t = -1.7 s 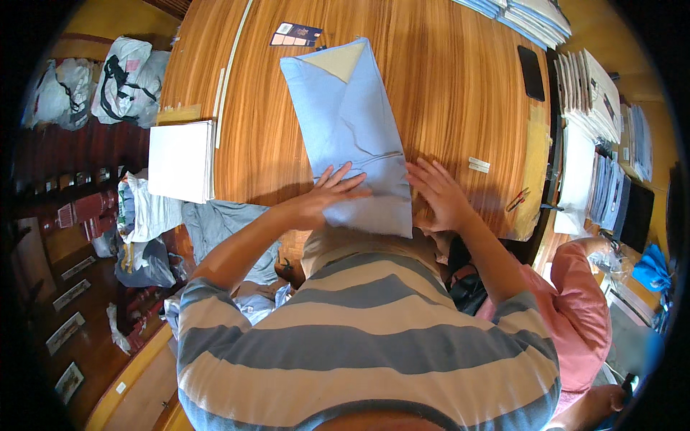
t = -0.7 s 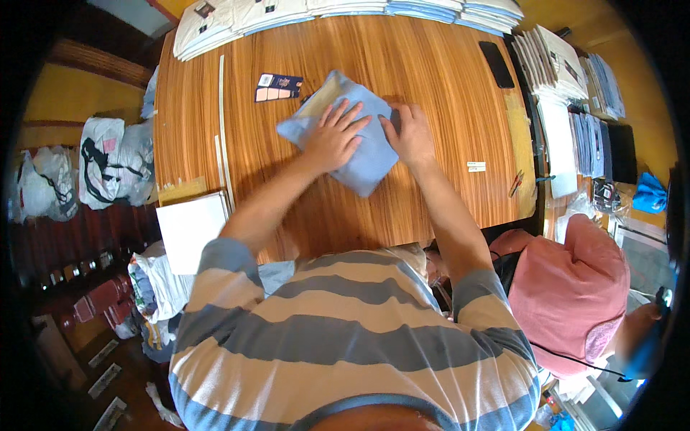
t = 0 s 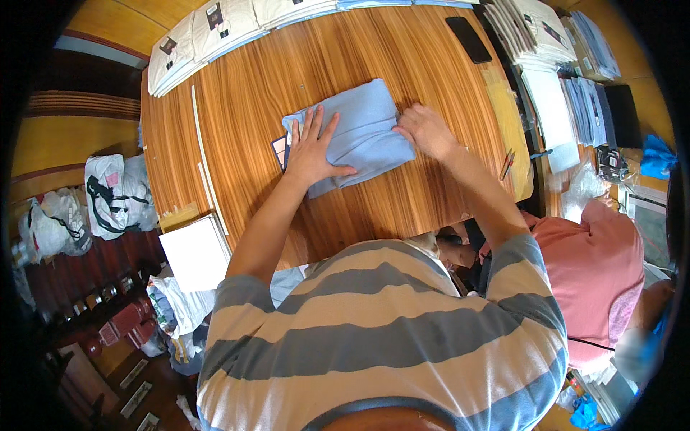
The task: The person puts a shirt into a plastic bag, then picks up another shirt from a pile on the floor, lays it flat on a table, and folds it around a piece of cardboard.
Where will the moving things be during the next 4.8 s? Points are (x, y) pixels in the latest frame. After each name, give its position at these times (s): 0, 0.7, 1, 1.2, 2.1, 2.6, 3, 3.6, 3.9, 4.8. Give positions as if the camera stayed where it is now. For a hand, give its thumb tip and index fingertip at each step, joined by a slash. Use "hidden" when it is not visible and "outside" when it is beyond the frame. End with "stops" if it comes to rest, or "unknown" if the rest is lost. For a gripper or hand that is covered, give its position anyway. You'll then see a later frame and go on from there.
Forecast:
light blue shirt folded around cardboard: (349, 136) (352, 136) (351, 135) (375, 127) (352, 53) (353, 184) stops
right hand: (395, 134)/(403, 128) (409, 133)/(414, 137) (400, 135)/(401, 144) (423, 118)/(425, 125) (408, 59)/(408, 73) (402, 203)/(409, 197) (405, 211)/(407, 205) (419, 227)/(421, 220) (419, 222)/(416, 216) (376, 222)/(364, 193)

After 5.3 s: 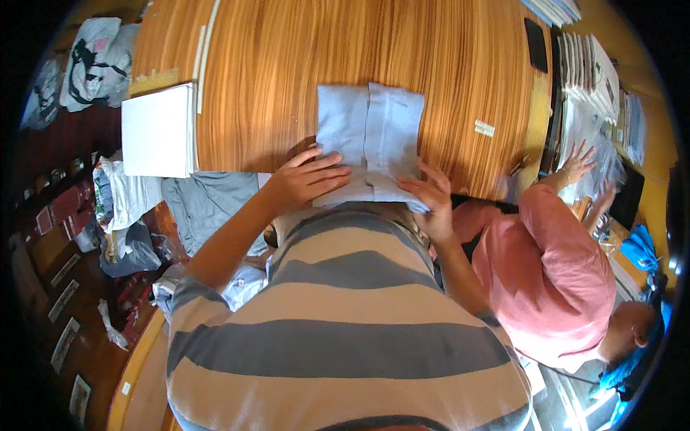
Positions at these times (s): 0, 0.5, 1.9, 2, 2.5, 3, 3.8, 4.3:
light blue shirt folded around cardboard: (369, 143) (360, 124) outside outside outside (339, 70) (325, 83) (333, 92)
left hand: (328, 185)/(345, 176) (303, 105)/(306, 108) outside outside outside (282, 106)/(287, 97) (275, 62)/(271, 50) (281, 88)/(276, 88)
right hand: (409, 195)/(406, 184) (407, 76)/(418, 77) outside outside (345, 5)/(342, 14) (441, 124)/(441, 124) (342, 153)/(347, 124) (358, 43)/(372, 52)

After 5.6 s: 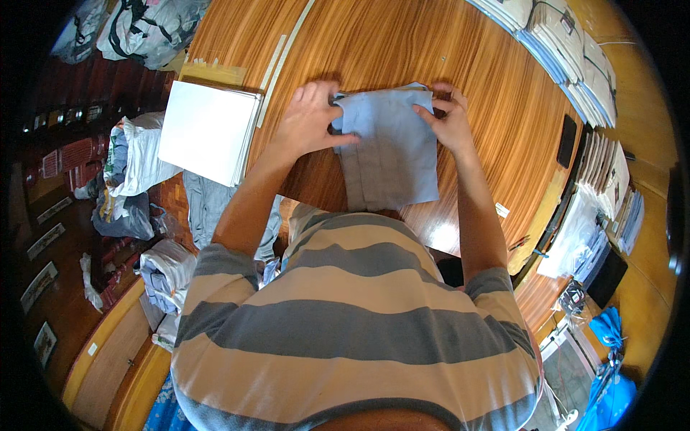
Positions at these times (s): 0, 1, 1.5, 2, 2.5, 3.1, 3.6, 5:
light blue shirt folded around cardboard: (387, 147) (385, 138) (388, 146) (380, 132) (378, 128) (391, 128) (383, 127) (398, 121)
left hand: (351, 132)/(335, 111) (349, 104)/(347, 103) (336, 133)/(349, 135) (328, 87)/(338, 92) (327, 91)/(327, 90) (378, 110)/(382, 86) (342, 95)/(328, 74) (359, 144)/(356, 148)
right hand: (419, 104)/(426, 94) (416, 89)/(416, 93) (438, 129)/(435, 127) (414, 83)/(415, 84) (422, 80)/(426, 78) (418, 77)/(431, 58) (405, 78)/(419, 67) (366, 186)/(370, 182)

